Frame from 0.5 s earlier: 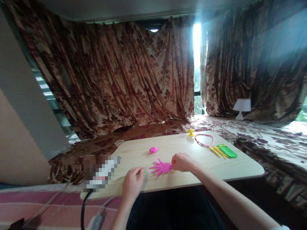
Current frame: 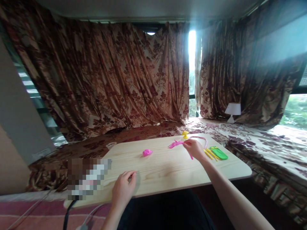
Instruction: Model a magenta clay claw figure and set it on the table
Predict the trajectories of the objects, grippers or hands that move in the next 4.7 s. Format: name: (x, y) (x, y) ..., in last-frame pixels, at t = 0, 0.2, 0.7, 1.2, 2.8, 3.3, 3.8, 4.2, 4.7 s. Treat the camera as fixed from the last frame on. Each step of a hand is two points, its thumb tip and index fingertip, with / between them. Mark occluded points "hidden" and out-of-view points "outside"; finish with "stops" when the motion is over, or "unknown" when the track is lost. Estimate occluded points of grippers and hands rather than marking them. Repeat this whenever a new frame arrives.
magenta clay claw figure: (182, 144) (190, 149) (191, 151) (193, 152) (221, 135) (214, 132) (208, 133) stops
pale pink twisted clay ring: (198, 141) (198, 141) (198, 141) (198, 141) (198, 141) (197, 141) (196, 142) (195, 143) (194, 146)
right hand: (184, 148)/(185, 145) (192, 151)/(193, 148) (195, 152)/(195, 149) (196, 154)/(196, 151) (219, 129)/(218, 130) (213, 127)/(212, 127) (206, 128)/(206, 129) (206, 129)/(206, 130) (205, 131)/(205, 131)

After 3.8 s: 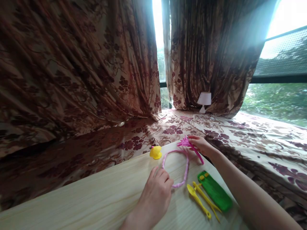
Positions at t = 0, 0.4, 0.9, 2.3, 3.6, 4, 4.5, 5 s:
magenta clay claw figure: (191, 146) (190, 146) (190, 144) (192, 153) (195, 158) stops
pale pink twisted clay ring: (175, 169) (175, 174) (173, 172) (171, 174) (172, 180) stops
left hand: (168, 187)/(173, 190) (169, 182)/(170, 181) (158, 160)/(155, 163) (176, 192)/(177, 196) outside unknown
right hand: (188, 138)/(187, 138) (188, 139)/(187, 139) (187, 143)/(186, 141) (203, 162)/(203, 162) outside unknown

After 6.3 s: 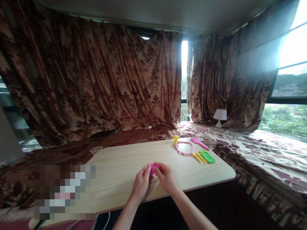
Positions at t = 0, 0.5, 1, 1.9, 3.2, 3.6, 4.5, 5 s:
left hand: (152, 167)/(155, 164) (155, 171)/(155, 164) (151, 168)/(153, 164) (154, 170)/(155, 168) (147, 168)/(153, 167) (150, 170)/(153, 167) (149, 169)/(148, 169) (147, 168)/(146, 165)
right hand: (155, 167)/(153, 165) (158, 164)/(155, 169) (156, 168)/(153, 169) (154, 173)/(150, 172) (150, 179)/(151, 167) (152, 173)/(152, 170) (156, 171)/(156, 169) (151, 176)/(152, 167)

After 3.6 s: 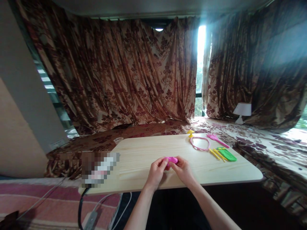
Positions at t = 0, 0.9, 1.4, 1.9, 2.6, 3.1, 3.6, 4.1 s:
magenta clay lump: (171, 161) (172, 161) (171, 162) (184, 156) (177, 157) (180, 159) hidden hidden
small magenta clay piece: hidden hidden hidden (147, 158) (158, 154) (147, 150) (146, 153) (144, 158)
left hand: (168, 160)/(171, 157) (167, 159)/(166, 159) (164, 158)/(164, 155) (149, 156)/(147, 155) (157, 152)/(157, 152) (151, 146)/(149, 144) (151, 149)/(150, 145) (160, 152)/(169, 150)
right hand: (170, 163)/(169, 160) (173, 161)/(172, 159) (169, 165)/(169, 157) (180, 154)/(178, 152) (178, 154)/(175, 153) (175, 157)/(175, 154) (176, 156)/(176, 167) (164, 164)/(160, 153)

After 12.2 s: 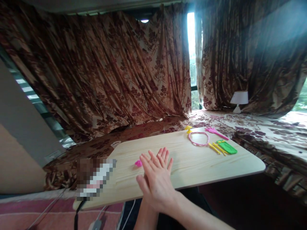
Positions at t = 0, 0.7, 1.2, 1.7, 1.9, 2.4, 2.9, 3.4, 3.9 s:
right hand: (144, 175)/(144, 154) (151, 180)/(147, 161) (147, 181)/(145, 161) unknown

